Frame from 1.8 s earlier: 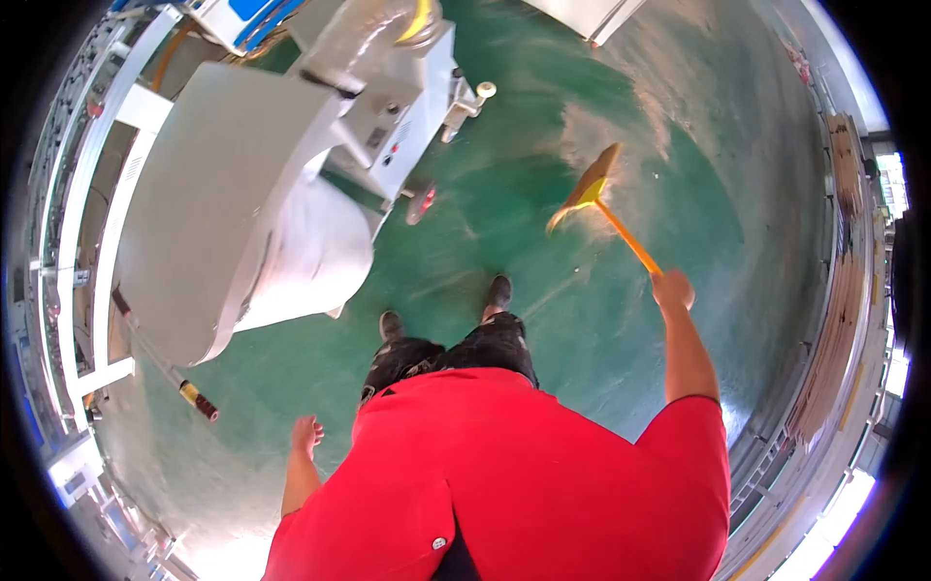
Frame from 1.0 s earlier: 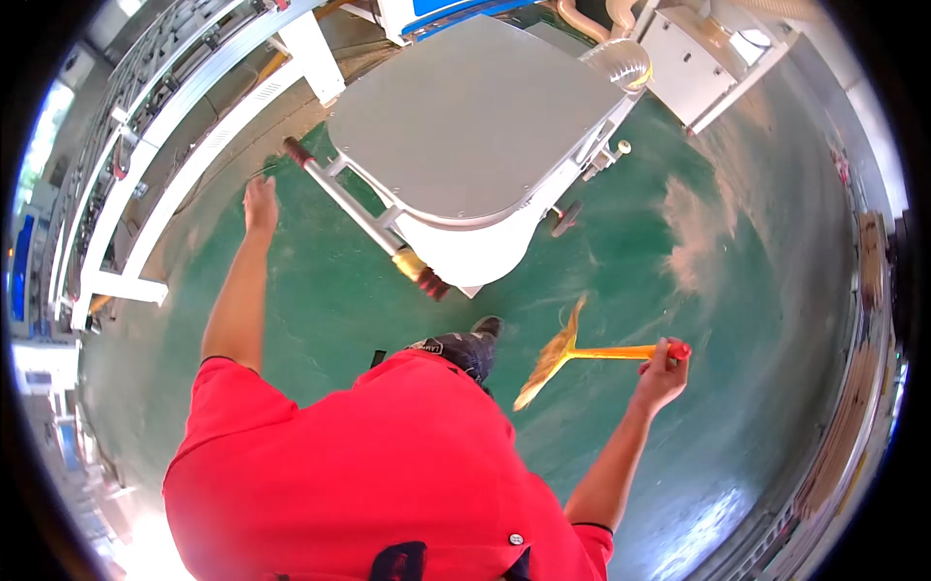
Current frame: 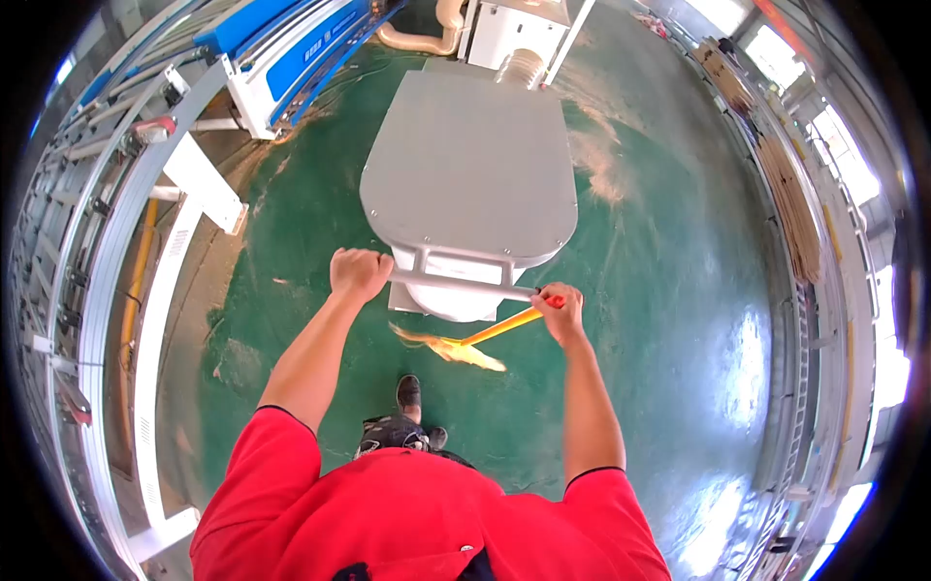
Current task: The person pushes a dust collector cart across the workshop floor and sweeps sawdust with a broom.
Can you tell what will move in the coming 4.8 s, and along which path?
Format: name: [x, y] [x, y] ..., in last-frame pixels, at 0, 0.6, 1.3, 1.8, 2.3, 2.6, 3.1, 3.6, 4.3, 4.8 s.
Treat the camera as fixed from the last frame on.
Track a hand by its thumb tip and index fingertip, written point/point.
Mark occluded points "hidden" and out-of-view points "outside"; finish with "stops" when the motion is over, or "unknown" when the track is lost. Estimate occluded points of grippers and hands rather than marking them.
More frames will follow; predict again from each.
grey dust collector cart: [470, 186] [405, 257] [249, 238] [280, 205] [328, 174] [405, 166] [520, 153] [601, 143] [670, 141] [685, 129]
yellow broom: [483, 336] [437, 436] [205, 389] [203, 360] [241, 329] [304, 324] [456, 295] [548, 277] [665, 241] [701, 220]
left hand: [384, 256]/[375, 271] [296, 340]/[288, 348] [178, 275]/[171, 278] [192, 236]/[186, 238] [244, 204]/[240, 208] [308, 200]/[302, 201] [443, 183]/[428, 185] [556, 169]/[545, 167] [650, 172]/[644, 167] [688, 162]/[681, 158]
right hand: [534, 301]/[541, 303] [448, 412]/[455, 415] [220, 394]/[218, 401] [227, 371]/[223, 374] [296, 346]/[295, 347] [395, 340]/[395, 339] [540, 306]/[540, 302] [642, 265]/[639, 265] [714, 229]/[712, 228] [731, 205]/[731, 204]

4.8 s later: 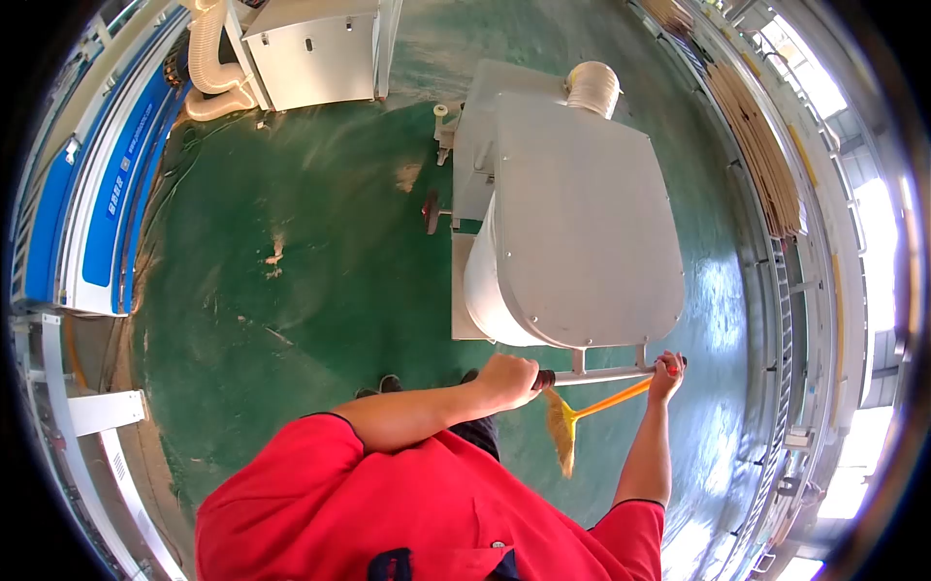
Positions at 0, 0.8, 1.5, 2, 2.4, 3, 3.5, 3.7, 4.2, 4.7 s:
grey dust collector cart: [570, 218] [600, 93] [575, 27] [579, 32] [583, 29] [592, 49] [641, 125] [661, 167] [705, 290] [731, 361]
yellow broom: [591, 408] [624, 222] [610, 117] [582, 70] [593, 77] [613, 141] [642, 232] [659, 277] [695, 385] [742, 416]
left hand: [541, 387]/[524, 376] [618, 175]/[602, 169] [580, 61]/[569, 57] [559, 27]/[549, 24] [558, 41]/[549, 35] [583, 94]/[574, 89] [628, 210]/[615, 205] [647, 267]/[636, 265] [686, 397]/[678, 397] [713, 458]/[709, 463]
right hand: [662, 364]/[661, 361] [683, 184]/[682, 182] [641, 79]/[641, 81] [612, 46]/[615, 48] [618, 55]/[621, 56] [649, 111]/[652, 112] [689, 211]/[692, 209] [704, 253]/[707, 251] [733, 350]/[735, 346] [753, 399]/[754, 396]

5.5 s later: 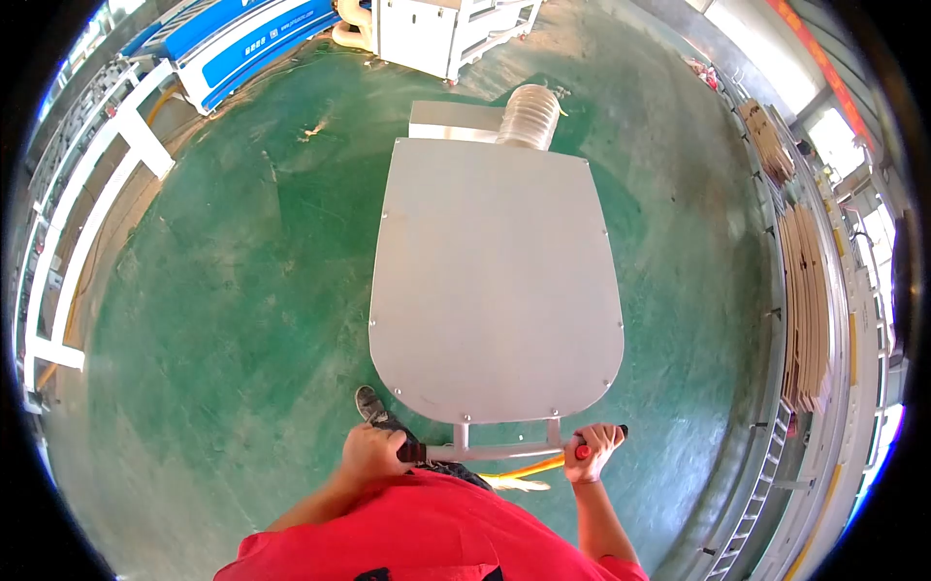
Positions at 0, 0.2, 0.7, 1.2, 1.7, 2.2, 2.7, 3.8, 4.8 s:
grey dust collector cart: [495, 269] [490, 271] [473, 281] [462, 226] [415, 115] [426, 63] [481, 49] [571, 35] [626, 29]
yellow broom: [527, 471] [516, 472] [475, 450] [400, 414] [350, 305] [370, 195] [412, 179] [556, 125] [630, 88]
left hand: [415, 459]/[395, 450] [405, 448]/[387, 439] [366, 423]/[352, 411] [324, 348]/[316, 332] [300, 188]/[302, 179] [336, 108]/[339, 102] [398, 85]/[397, 80] [523, 58]/[522, 60] [603, 46]/[600, 45]
right hand: [577, 441]/[579, 438] [571, 439]/[574, 437] [558, 453]/[560, 452] [526, 434]/[532, 438] [461, 294]/[468, 303] [466, 184]/[473, 195] [531, 151]/[537, 161] [626, 113]/[629, 119] [668, 83]/[669, 84]

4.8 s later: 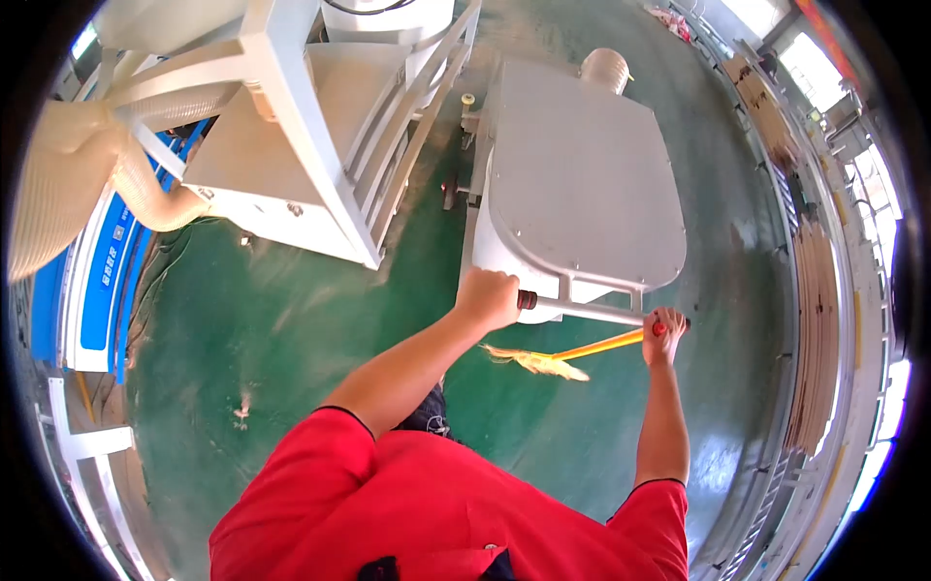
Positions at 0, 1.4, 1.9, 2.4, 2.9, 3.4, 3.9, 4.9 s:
grey dust collector cart: [573, 182] [590, 90] [580, 61] [569, 43] [562, 30] [556, 27] [556, 38] [598, 75]
yellow broom: [573, 353] [637, 125] [619, 87] [606, 54] [594, 39] [590, 38] [605, 42] [680, 124]
left hand: [510, 300]/[505, 291] [600, 90]/[594, 85] [594, 53]/[588, 51] [579, 25]/[575, 24] [565, 13]/[563, 13] [561, 9]/[559, 10] [571, 21]/[568, 22] [657, 93]/[653, 92]
right hand: [653, 317]/[656, 319] [666, 104]/[668, 105] [651, 67]/[652, 68] [631, 37]/[633, 39] [614, 22]/[616, 24] [608, 18]/[611, 21] [620, 28]/[624, 31] [696, 95]/[697, 97]

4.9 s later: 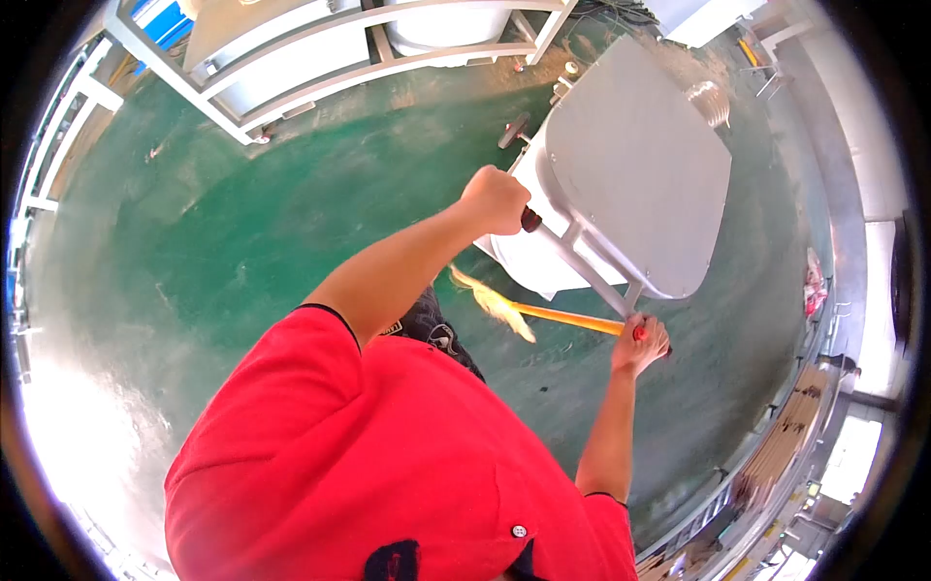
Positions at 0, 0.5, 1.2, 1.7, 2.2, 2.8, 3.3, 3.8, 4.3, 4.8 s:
grey dust collector cart: [623, 171] [526, 344] [412, 504] [404, 525] [408, 473] [437, 448] [371, 363] stops
yellow broom: [534, 311] [458, 445] [452, 556] outside [597, 558] [709, 431] [697, 307] [678, 218] [602, 73] [643, 65]
left hand: [509, 216]/[510, 210] [385, 396]/[383, 386] [290, 515]/[272, 513] [316, 567]/[315, 550] outside/[309, 569] [348, 555]/[320, 548] [576, 387]/[543, 390] [645, 170]/[631, 157] [594, 164]/[585, 176] [599, 136]/[597, 146]
right hand: [638, 316]/[642, 322] [539, 464]/[550, 463] [525, 580]/[519, 575] outside [623, 565]/[619, 565] [726, 466]/[728, 453] [723, 343]/[718, 327] [741, 242]/[733, 238] [679, 125]/[684, 131] [689, 106]/[695, 112]

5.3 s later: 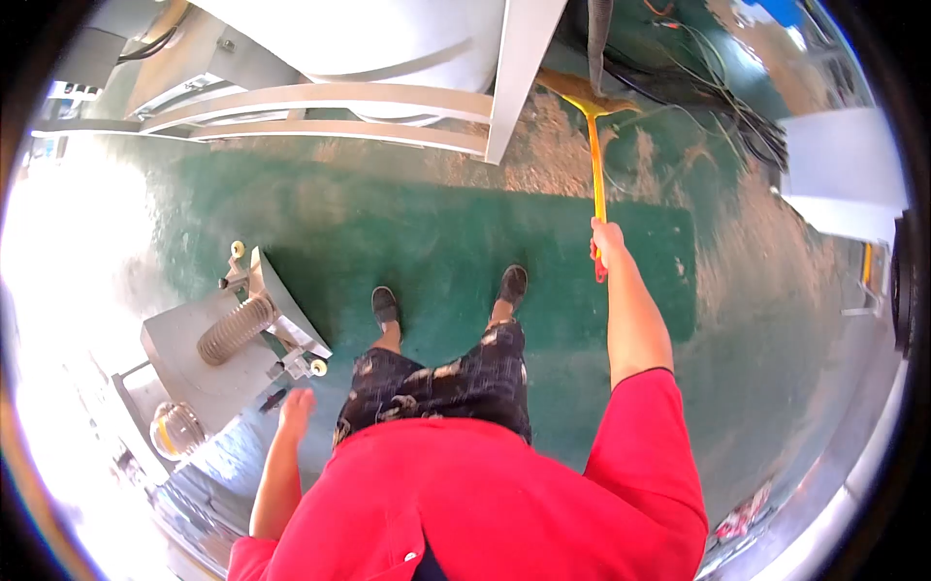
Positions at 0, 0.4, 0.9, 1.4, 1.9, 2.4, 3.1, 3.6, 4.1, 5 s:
yellow broom: [594, 138] [575, 158] [635, 128] [607, 262] [629, 133] [667, 304] [762, 170] [743, 194] [775, 309] [805, 200]
left hand: [307, 393]/[310, 398] [382, 442]/[380, 443] [409, 417]/[405, 418] [400, 406]/[401, 409] [389, 440]/[390, 441] [407, 408]/[408, 409] [482, 370]/[479, 372] [620, 382]/[613, 384] [600, 411]/[597, 404] [735, 386]/[726, 389]
right hand: [592, 218]/[592, 235] [637, 240]/[643, 239] [659, 199]/[655, 214] [640, 368]/[638, 387] [631, 190]/[628, 213] [663, 398]/[652, 420] [759, 229]/[755, 237] [753, 265]/[751, 266] [759, 400]/[755, 395] [799, 244]/[796, 245]

